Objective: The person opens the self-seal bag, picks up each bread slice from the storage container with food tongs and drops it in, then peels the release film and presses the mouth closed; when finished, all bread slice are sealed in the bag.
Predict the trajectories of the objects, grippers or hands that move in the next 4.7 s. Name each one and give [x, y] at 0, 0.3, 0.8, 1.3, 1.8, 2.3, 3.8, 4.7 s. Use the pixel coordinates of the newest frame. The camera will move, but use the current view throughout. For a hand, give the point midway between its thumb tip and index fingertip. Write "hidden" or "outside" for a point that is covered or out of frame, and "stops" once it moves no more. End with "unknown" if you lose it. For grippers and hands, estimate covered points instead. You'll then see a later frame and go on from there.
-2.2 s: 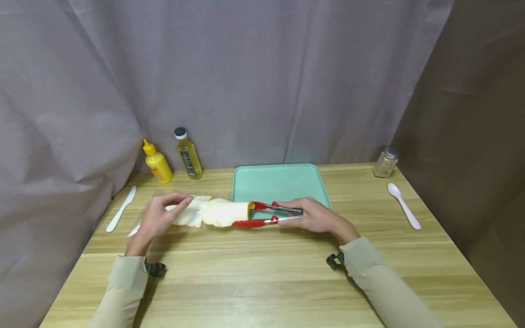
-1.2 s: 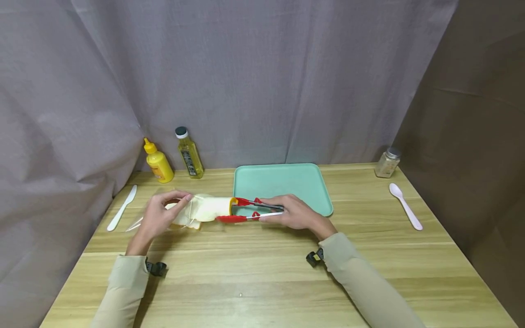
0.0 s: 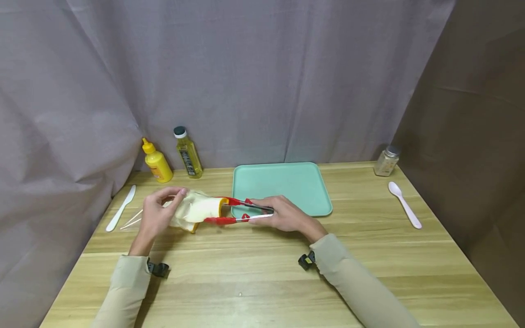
red-tipped food tongs: [241, 210] [237, 210] [235, 208] [238, 209] [237, 208] [237, 208] [231, 212] [227, 211]
white bread slice: [203, 209] [199, 208] [199, 204] [202, 207] [199, 206] [199, 204] [193, 208] [192, 206]
right hand: [258, 211] [254, 210] [252, 209] [255, 209] [255, 209] [254, 208] [248, 212] [243, 211]

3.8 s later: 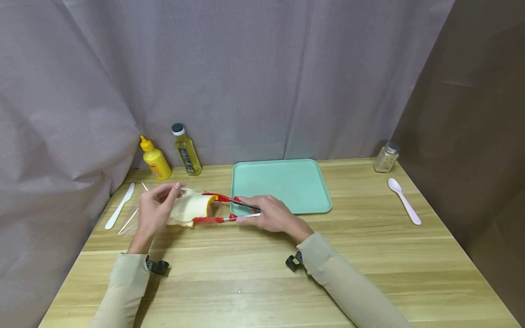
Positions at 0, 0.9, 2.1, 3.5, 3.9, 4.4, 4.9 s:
red-tipped food tongs: [230, 210] [226, 208] [215, 209] [214, 207] [215, 207] [214, 205] [219, 201]
left hand: [191, 186] [199, 190] [202, 192] [203, 193] [203, 192] [200, 191] [198, 189]
right hand: [247, 209] [242, 208] [231, 208] [229, 208] [230, 207] [232, 205] [236, 203]

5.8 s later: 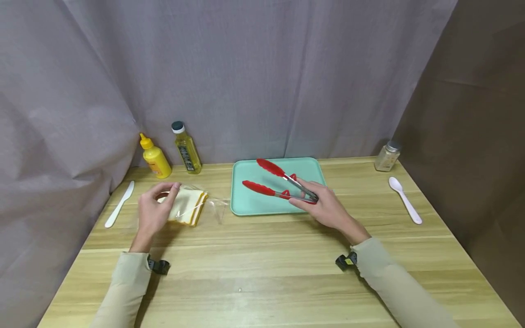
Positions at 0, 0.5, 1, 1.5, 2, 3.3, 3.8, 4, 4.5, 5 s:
red-tipped food tongs: [285, 185] [335, 179] [362, 181] [363, 188] [362, 190] [364, 195] stops
white bread slice: [183, 204] [183, 204] [183, 204] [183, 204] [183, 204] [165, 205] [166, 205] stops
left hand: [189, 185] [184, 184] [185, 185] [186, 186] [188, 186] [223, 185] stops
right hand: [301, 190] [349, 188] [376, 189] [374, 201] [372, 203] [264, 181] [234, 186] [232, 190] [228, 188] [225, 188]

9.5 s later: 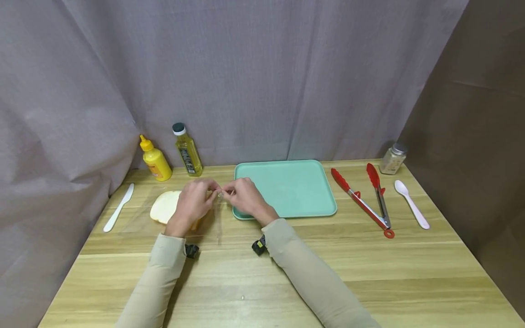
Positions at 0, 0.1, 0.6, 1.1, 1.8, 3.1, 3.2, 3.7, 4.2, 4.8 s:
thin clear release film strip: [221, 217] [221, 217] [220, 217] [220, 217] [219, 213] [225, 211] [226, 211] [221, 205] [222, 203] [232, 210]
left hand: [229, 190] [229, 191] [229, 190] [228, 189] [223, 188] stops
right hand: [230, 191] [231, 192] [233, 192] [233, 190] [234, 190] [238, 189] [238, 189] [236, 190] [241, 199] [259, 209]

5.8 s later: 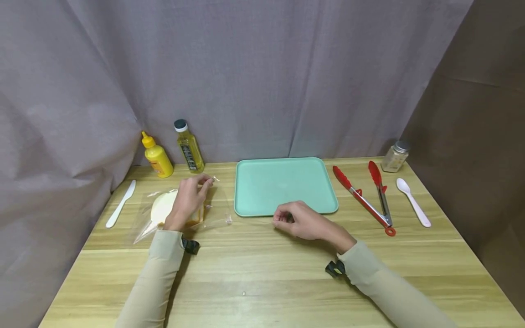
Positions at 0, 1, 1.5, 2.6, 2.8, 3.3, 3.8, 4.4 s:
thin clear release film strip: [249, 221] [261, 233] [277, 235] [287, 230] [293, 228] stops
left hand: [222, 180] [221, 181] [221, 181] [218, 173] [215, 172] [222, 181] [223, 178] [219, 185]
right hand: [283, 224] [303, 244] [320, 239] [294, 232] [265, 245] [222, 226] stops

